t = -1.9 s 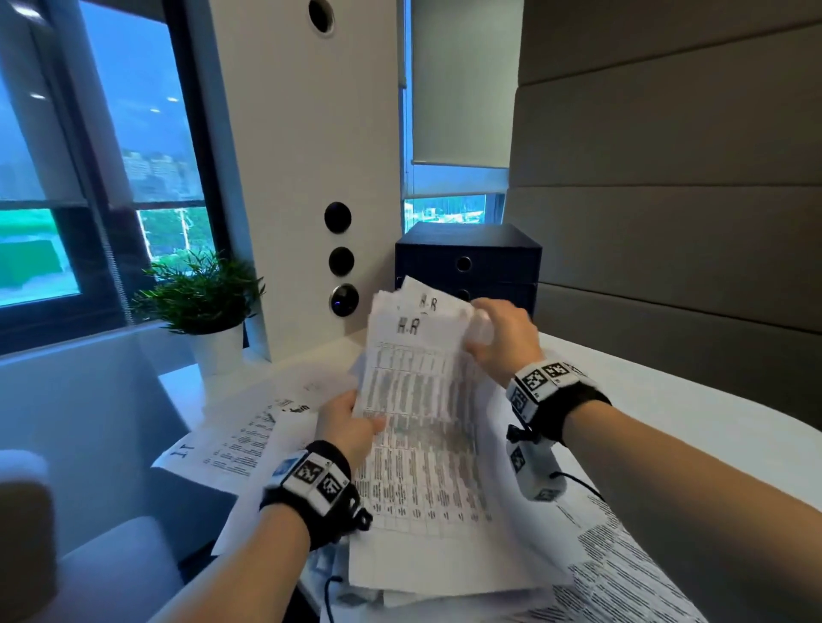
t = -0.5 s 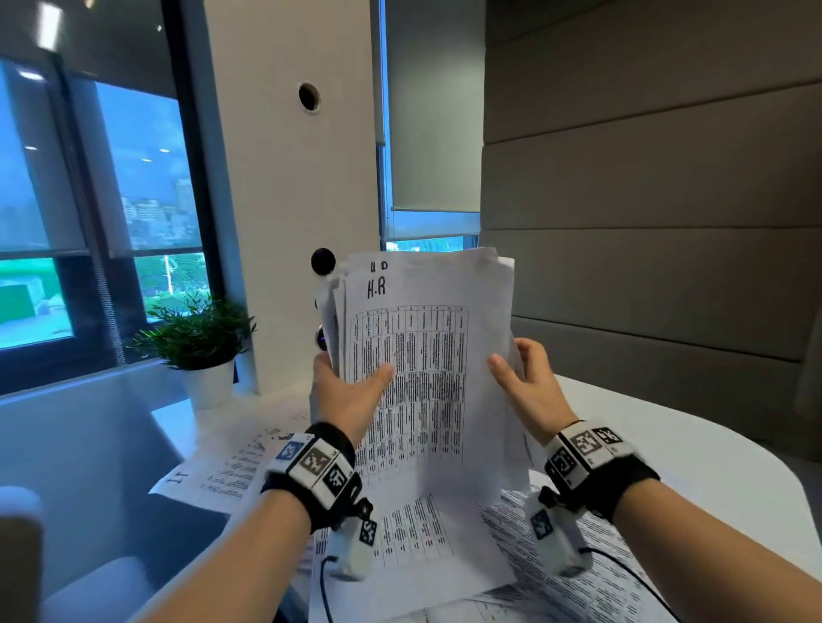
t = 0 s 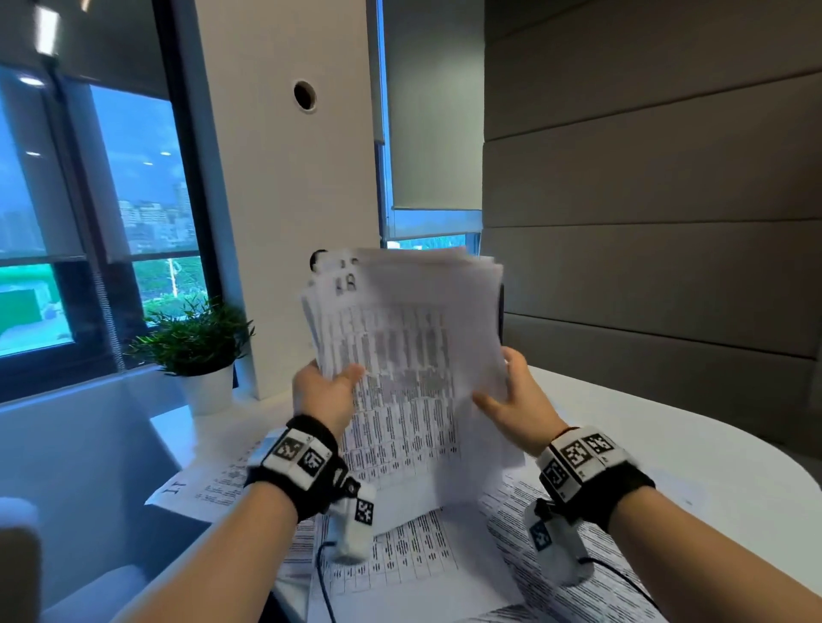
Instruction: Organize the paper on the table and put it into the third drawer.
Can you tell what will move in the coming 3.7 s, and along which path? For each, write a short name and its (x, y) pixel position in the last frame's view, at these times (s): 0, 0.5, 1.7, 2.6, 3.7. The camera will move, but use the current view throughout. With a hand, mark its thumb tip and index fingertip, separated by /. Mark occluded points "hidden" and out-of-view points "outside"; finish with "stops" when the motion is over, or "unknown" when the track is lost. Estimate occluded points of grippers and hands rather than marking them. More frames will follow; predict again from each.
stack of printed papers marked H.R: (408, 379) (428, 359) (454, 435) (441, 446) (460, 387)
left hand: (359, 358)/(341, 350) (341, 366)/(317, 363) (367, 386)/(355, 362) (362, 395)/(337, 355) (422, 382)/(388, 366)
right hand: (466, 391)/(486, 349) (520, 371)/(530, 348) (501, 346)/(498, 297) (444, 387)/(441, 387) (516, 407)/(531, 363)

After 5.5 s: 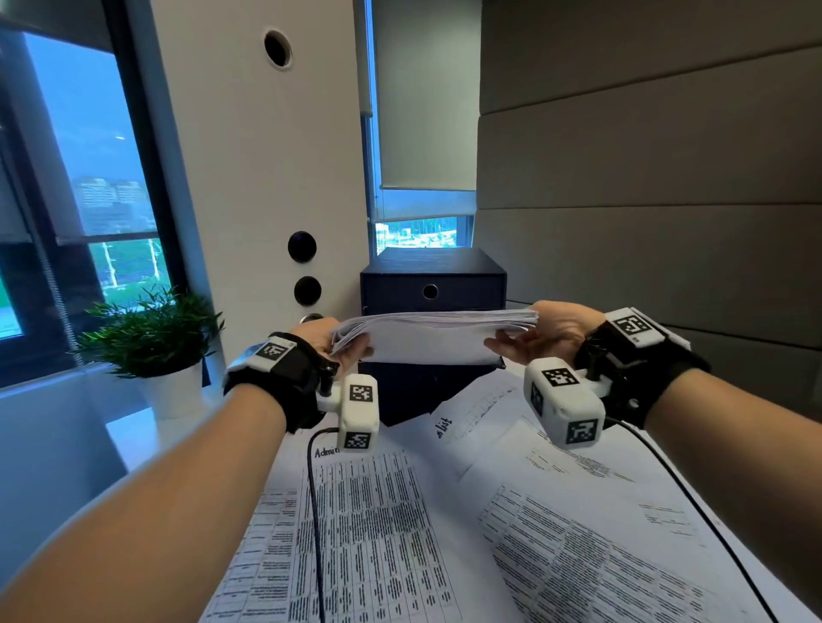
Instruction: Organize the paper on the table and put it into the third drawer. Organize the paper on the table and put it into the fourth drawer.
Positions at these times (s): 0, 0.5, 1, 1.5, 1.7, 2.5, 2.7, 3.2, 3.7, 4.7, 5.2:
stack of printed papers marked H.R: (434, 334) (434, 344) (431, 354) (431, 351) (431, 351) hidden hidden hidden hidden hidden hidden
dark blue drawer with ring pull: (430, 383) (430, 383) (430, 383) (431, 381) (430, 370) (432, 358) stops
sheaf of printed papers marked Admin and H.R: (379, 527) (379, 527) (379, 527) (379, 527) (379, 527) (379, 527) (379, 527) (389, 525) (423, 522) (366, 509) (401, 483)
bunch of papers with blue Admin heading: hidden hidden hidden hidden hidden (548, 579) (548, 579) (548, 579) (608, 600) (565, 500) (535, 468)
left hand: (350, 331)/(355, 323) (375, 345)/(369, 348) (406, 356)/(403, 359) (386, 382)/(356, 331) (390, 371)/(370, 343) (356, 425)/(339, 424) (318, 501)/(284, 509) (337, 523)/(294, 503) (383, 509)/(368, 498) (325, 485)/(309, 491) (384, 460)/(365, 458)
right hand: (492, 330)/(491, 323) (484, 334)/(486, 331) (461, 341)/(465, 350) (486, 389)/(504, 341) (477, 375)/(491, 341) (542, 401)/(536, 380) (490, 471)/(500, 435) (458, 535)/(459, 483) (567, 522)/(586, 456) (628, 436)/(630, 439) (597, 447)/(586, 441)

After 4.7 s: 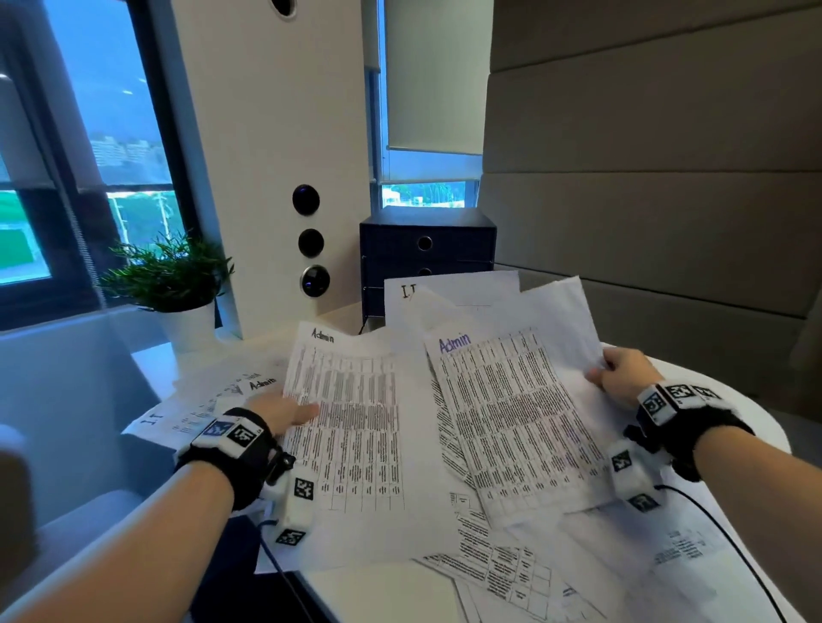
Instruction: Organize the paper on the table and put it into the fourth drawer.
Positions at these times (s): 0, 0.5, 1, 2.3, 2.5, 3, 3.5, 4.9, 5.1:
sheaf of printed papers marked Admin and H.R: (360, 437) (392, 418) (411, 436) (305, 451) (308, 441) (317, 422) (342, 412) (362, 349) (357, 354)
bunch of papers with blue Admin heading: (514, 405) (492, 380) (509, 405) (419, 374) (416, 363) (427, 366) (451, 367) (470, 376) (493, 358)
left hand: (321, 401)/(307, 407) (372, 383)/(357, 385) (365, 405)/(358, 402) (260, 412)/(250, 410) (279, 406)/(264, 403) (284, 331)/(300, 346) (332, 319)/(322, 326) (341, 281)/(327, 275) (309, 296)/(295, 283)
right hand: (588, 372)/(589, 375) (561, 382)/(552, 377) (532, 412)/(551, 397) (486, 380)/(509, 376) (485, 371)/(511, 369) (494, 383)/(505, 380) (512, 372)/(515, 364) (518, 361)/(525, 356) (543, 352)/(550, 350)

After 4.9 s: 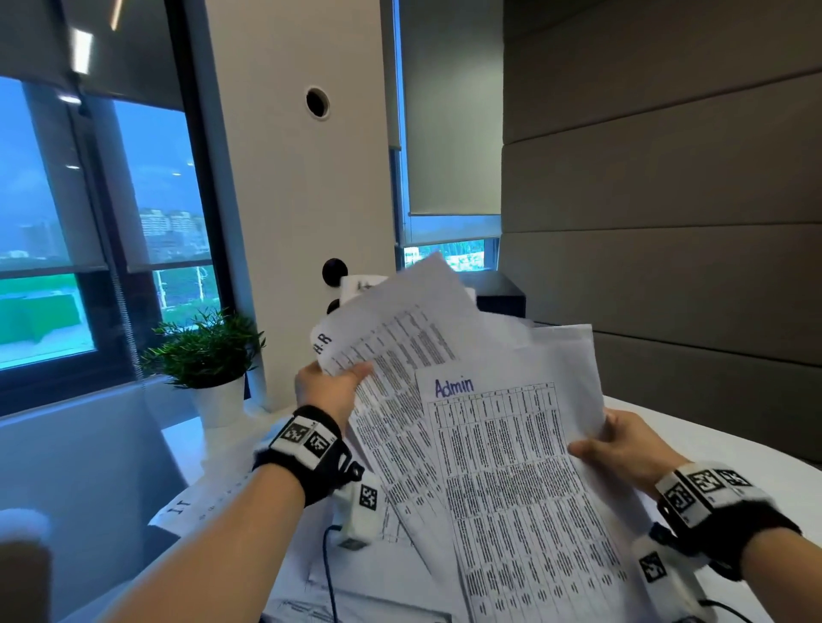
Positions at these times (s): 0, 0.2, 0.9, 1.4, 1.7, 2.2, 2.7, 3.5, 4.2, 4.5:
sheaf of printed papers marked Admin and H.R: (392, 424) (387, 428) (394, 450) (398, 457) (384, 427) (433, 441) (462, 459) (444, 470) (442, 476) (424, 472)
bunch of papers with blue Admin heading: (520, 482) (541, 455) (578, 332) (540, 346) (511, 413) (504, 447) hidden hidden hidden hidden
printed sheet marked I.T: hidden hidden hidden hidden hidden hidden hidden hidden (498, 344) (551, 378)
left hand: (373, 362)/(359, 357) (341, 376)/(327, 364) (332, 400)/(352, 401) (364, 406)/(372, 382) (370, 376)/(381, 371) (421, 375)/(401, 367) (399, 393)/(391, 380) (386, 402)/(391, 385) (387, 405)/(385, 384) (380, 403)/(372, 396)
right hand: (563, 444)/(570, 437) (589, 431)/(597, 429) (643, 342)/(663, 340) (600, 353)/(614, 351) (567, 403)/(575, 400) (555, 429)/(561, 417) (552, 445)/(545, 429) (518, 420)/(524, 434) (547, 384)/(548, 389) (588, 359)/(593, 354)

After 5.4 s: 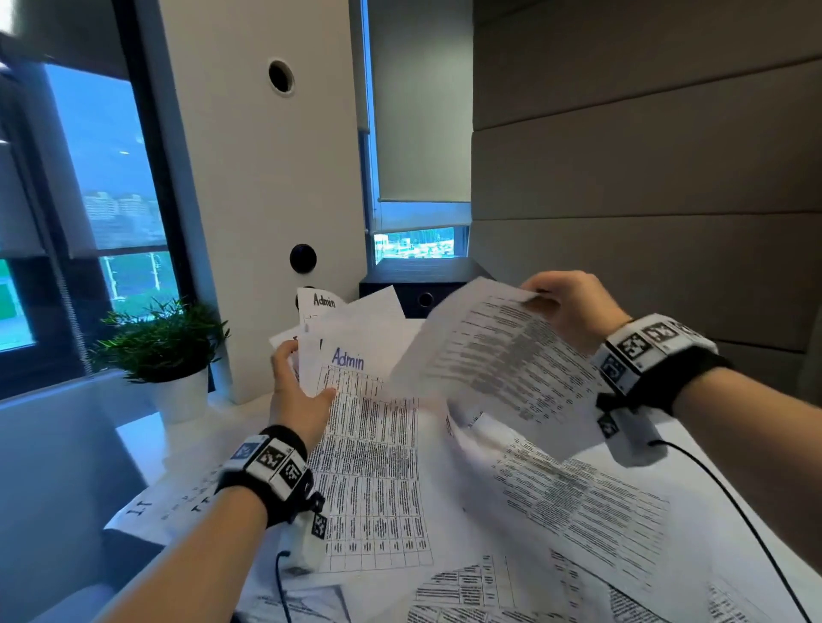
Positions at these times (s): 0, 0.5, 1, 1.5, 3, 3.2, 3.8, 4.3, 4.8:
sheaf of printed papers marked Admin and H.R: (379, 450) (355, 443) (376, 460) (382, 446) (432, 374) (408, 380) (405, 380) (358, 475) (398, 493)
left hand: (332, 389)/(304, 345) (335, 390)/(347, 382) (367, 403)/(349, 401) (331, 391)/(322, 378) (386, 375)/(360, 371) (373, 369)/(327, 363) (362, 388)/(347, 383) (301, 470)/(301, 468) (342, 470)/(336, 465)
right hand: (524, 302)/(520, 305) (412, 419)/(398, 403) (396, 540)/(373, 532) (436, 401)/(466, 354) (479, 367)/(485, 351) (471, 387)/(478, 374) (553, 489)/(556, 453) (515, 522)/(518, 489) (541, 478)/(551, 433)

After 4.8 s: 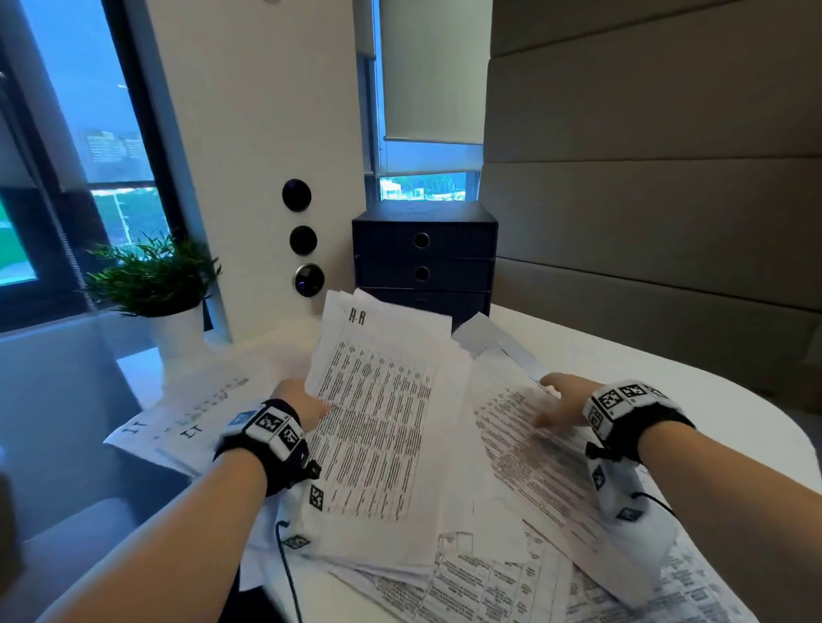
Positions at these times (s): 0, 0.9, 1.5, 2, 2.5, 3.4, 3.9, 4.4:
sheaf of printed papers marked Admin and H.R: (383, 430) (428, 465) (429, 458) (424, 458) (429, 317) (417, 366) (394, 363) (389, 368)
printed sheet marked I.T: hidden (555, 386) (550, 392) (550, 386) (575, 367) (536, 410) hidden hidden
printed sheet marked Task list: (495, 340) hidden hidden hidden hidden hidden (533, 408) (556, 350)
left hand: (327, 406)/(323, 402) (396, 436)/(407, 394) (400, 424)/(403, 381) (394, 424)/(402, 397) (384, 309)/(378, 304) (372, 357)/(361, 346) (350, 354)/(324, 356) (347, 367)/(342, 366)
right hand: (527, 423)/(543, 380) (584, 377)/(598, 383) (586, 376)/(590, 379) (592, 373)/(594, 371) (592, 345)/(590, 338) (550, 412)/(540, 395) (551, 390)/(560, 389) (598, 369)/(598, 376)

